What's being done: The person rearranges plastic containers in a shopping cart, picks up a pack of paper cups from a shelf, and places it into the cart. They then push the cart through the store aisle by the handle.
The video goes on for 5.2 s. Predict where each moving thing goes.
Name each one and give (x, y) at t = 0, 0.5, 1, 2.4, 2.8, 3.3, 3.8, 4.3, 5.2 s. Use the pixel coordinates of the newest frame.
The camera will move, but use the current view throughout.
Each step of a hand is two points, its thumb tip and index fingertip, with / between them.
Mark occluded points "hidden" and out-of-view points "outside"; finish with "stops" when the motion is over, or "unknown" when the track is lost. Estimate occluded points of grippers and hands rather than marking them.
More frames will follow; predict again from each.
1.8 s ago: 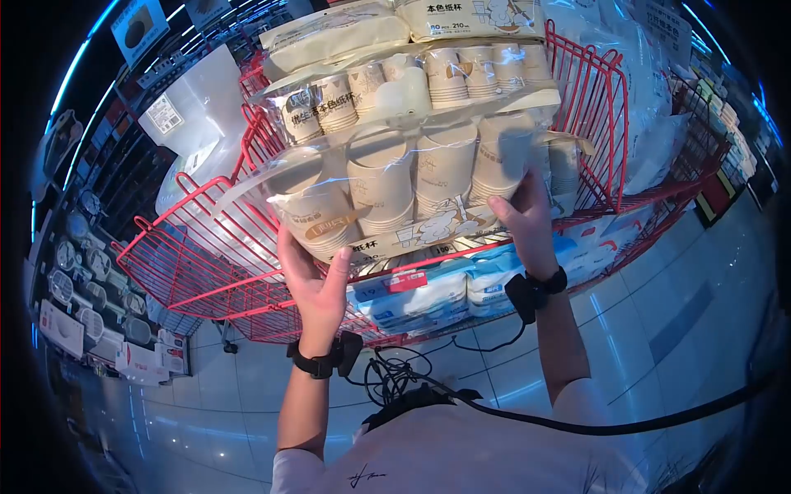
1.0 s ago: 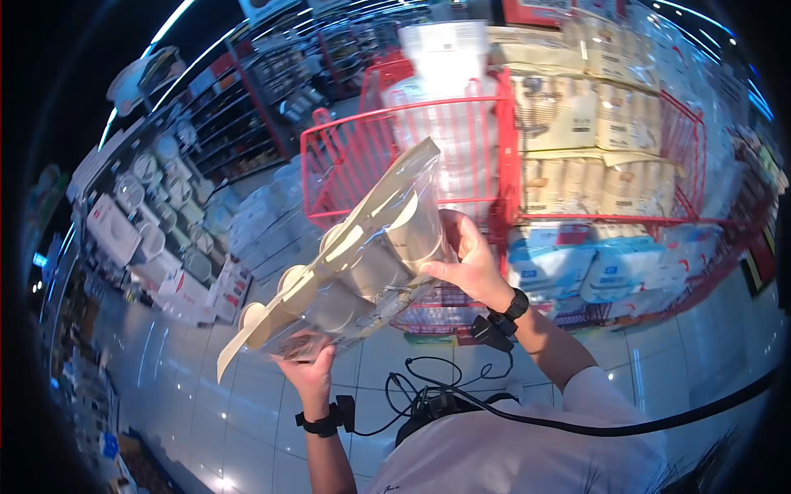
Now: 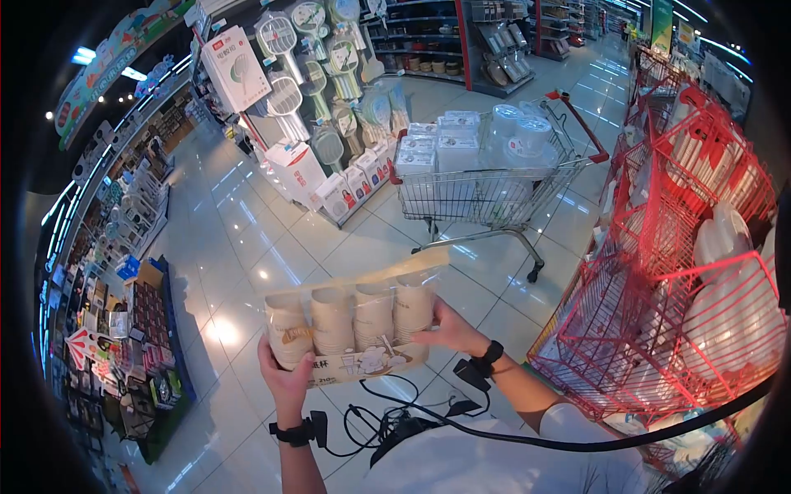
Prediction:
beige pack of paper cups: (352, 327) (349, 237) (381, 172) (417, 152) (415, 146) stops
left hand: (312, 356)/(276, 331) (300, 229)/(284, 209) (329, 160)/(331, 156) (390, 127)/(394, 132) (384, 139)/(391, 149) (375, 151)/(381, 162) (379, 176)/(382, 186) (397, 187)/(402, 189) (390, 147)/(395, 151)
right hand: (413, 339)/(413, 299) (375, 245)/(385, 229) (382, 190)/(387, 187) (404, 149)/(405, 156) (397, 154)/(399, 158) (416, 169)/(418, 179) (454, 209)/(454, 216) (470, 225)/(470, 229) (482, 195)/(483, 201)

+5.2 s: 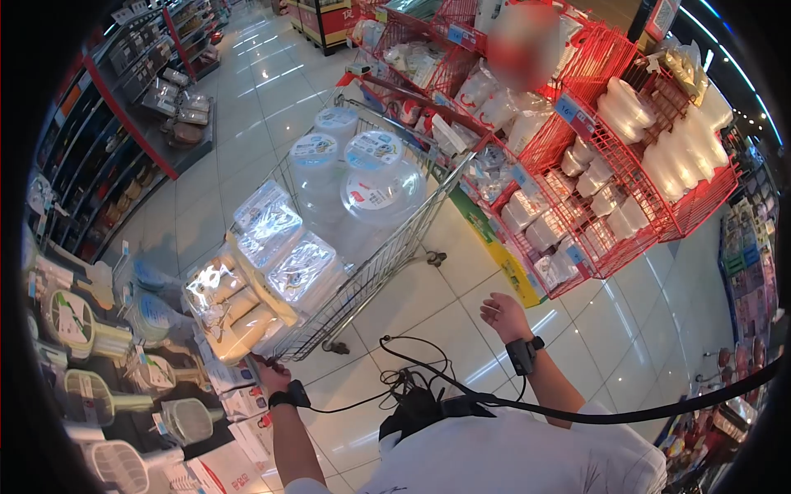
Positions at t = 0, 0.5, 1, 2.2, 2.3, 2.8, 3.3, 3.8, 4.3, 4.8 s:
shopping cart with red handle: (334, 235) (334, 235) (334, 235) (334, 235) (334, 235) (267, 208) (251, 237) (242, 231) (249, 215) (273, 185)
left hand: (256, 360)/(265, 357) (261, 334)/(266, 336) (318, 230)/(319, 231) (372, 172)/(358, 165) (369, 183)/(356, 177) (329, 265)/(321, 267) (302, 321)/(296, 324) (293, 320)/(287, 325) (284, 322)/(280, 329) (280, 289)/(275, 293)
right hand: (497, 296)/(492, 295) (485, 267)/(482, 265) (469, 189)/(464, 189) (448, 152)/(442, 156) (436, 153)/(430, 157) (363, 152)/(359, 136) (348, 190)/(325, 180) (343, 191)/(344, 187) (354, 199)/(352, 195) (373, 148)/(365, 135)

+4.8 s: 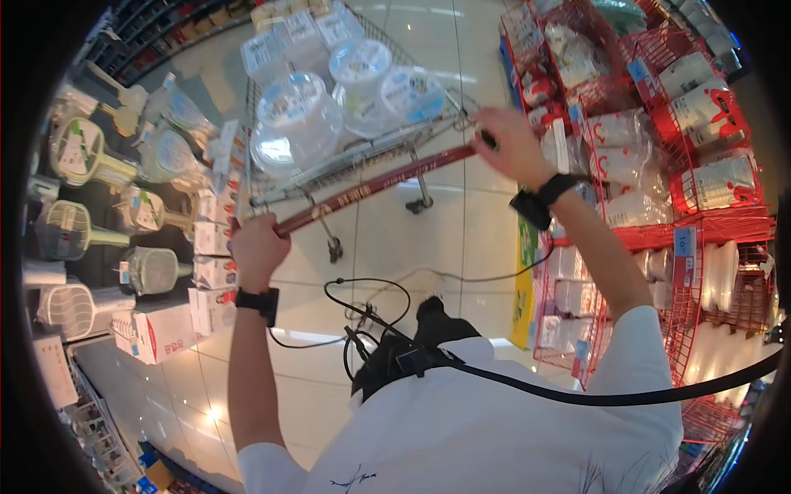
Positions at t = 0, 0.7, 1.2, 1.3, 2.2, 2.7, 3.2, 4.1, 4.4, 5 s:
shopping cart with red handle: (334, 105) (424, 77) (435, 67) (429, 67) (396, 19) outside outside outside outside outside
left hand: (279, 232)/(272, 233) (321, 169)/(314, 168) (332, 125)/(325, 121) (330, 117)/(323, 113) (341, 46)/(336, 45) (353, 17)/(349, 13) outside outside outside outside
right hand: (477, 140)/(477, 117) (524, 111)/(522, 101) (529, 85)/(527, 77) (525, 81)/(525, 74) (511, 42)/(508, 38) (499, 12)/(500, 10) outside outside outside outside

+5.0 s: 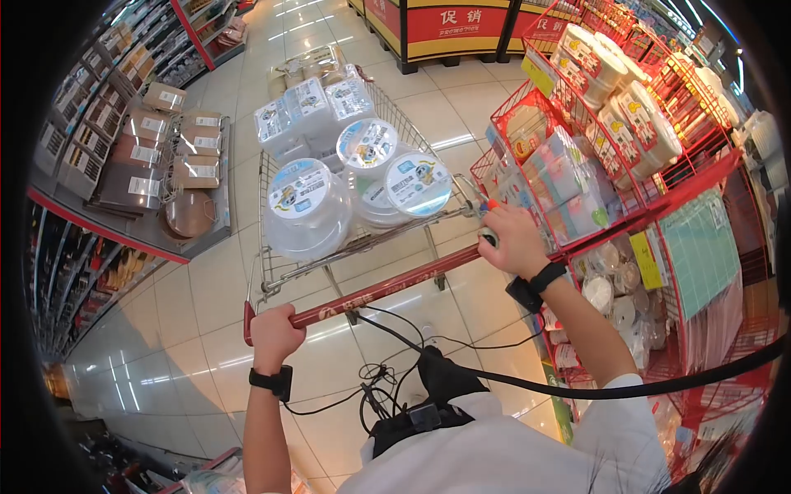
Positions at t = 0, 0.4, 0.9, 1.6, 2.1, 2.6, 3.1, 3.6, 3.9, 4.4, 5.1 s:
shopping cart with red handle: (346, 177) (336, 118) (319, 77) (315, 29) (315, 13) (317, 1) outside (313, 1) (314, 4) (309, 16) (322, 29)
left hand: (298, 324)/(291, 323) (283, 257)/(278, 257) (279, 182)/(273, 183) (285, 96)/(281, 99) (292, 64)/(289, 66) (295, 45)/(292, 46) (296, 35)/(293, 37) (297, 41)/(294, 42) (297, 46)/(294, 48) (299, 57)/(298, 59) (301, 85)/(298, 88)
right hand: (485, 240)/(489, 229) (455, 172)/(461, 161) (426, 107)/(429, 100) (394, 45)/(399, 42) (385, 22)/(387, 19) (376, 6)/(377, 4) outside (376, 3)/(377, 1) (380, 6)/(382, 5) (389, 16)/(390, 14) (409, 39)/(410, 37)

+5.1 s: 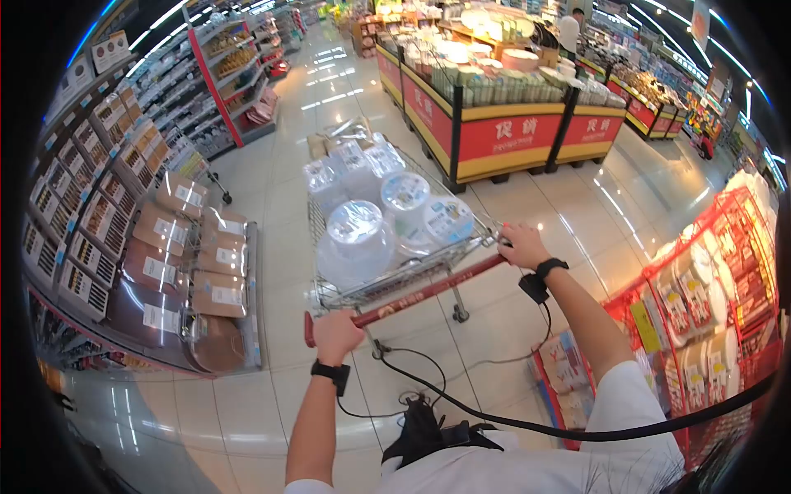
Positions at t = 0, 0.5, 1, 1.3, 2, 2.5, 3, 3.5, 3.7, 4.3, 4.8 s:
shopping cart with red handle: (377, 216) (395, 263) (418, 329) (438, 365) (479, 439) (502, 475) outside outside outside outside outside
left hand: (355, 322)/(351, 322) (373, 403)/(367, 402) (394, 478)/(389, 479) outside outside outside outside unknown
right hand: (502, 246)/(502, 238) (536, 317)/(536, 309) (566, 403)/(569, 396) (580, 452)/(585, 445) outside outside outside unknown

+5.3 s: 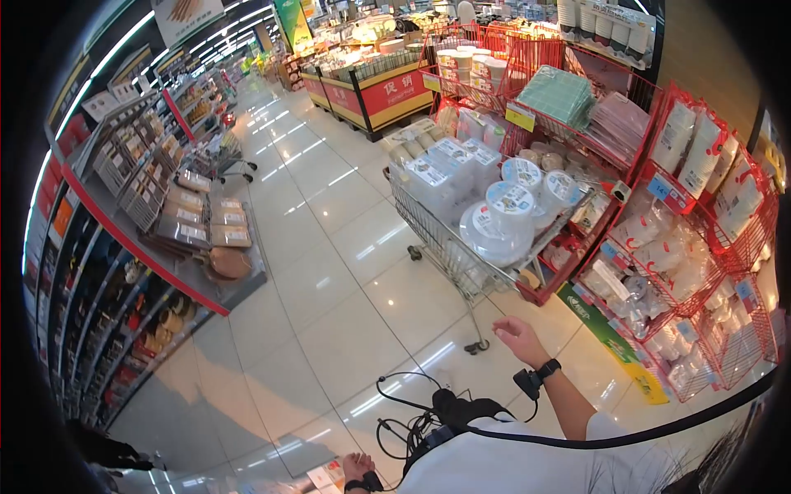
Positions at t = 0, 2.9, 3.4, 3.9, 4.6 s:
left hand: (353, 455)/(357, 457) (282, 145)/(281, 145) (274, 140)/(275, 138) unknown
right hand: (498, 333)/(495, 325) (341, 97)/(343, 98) (314, 84)/(316, 85) unknown

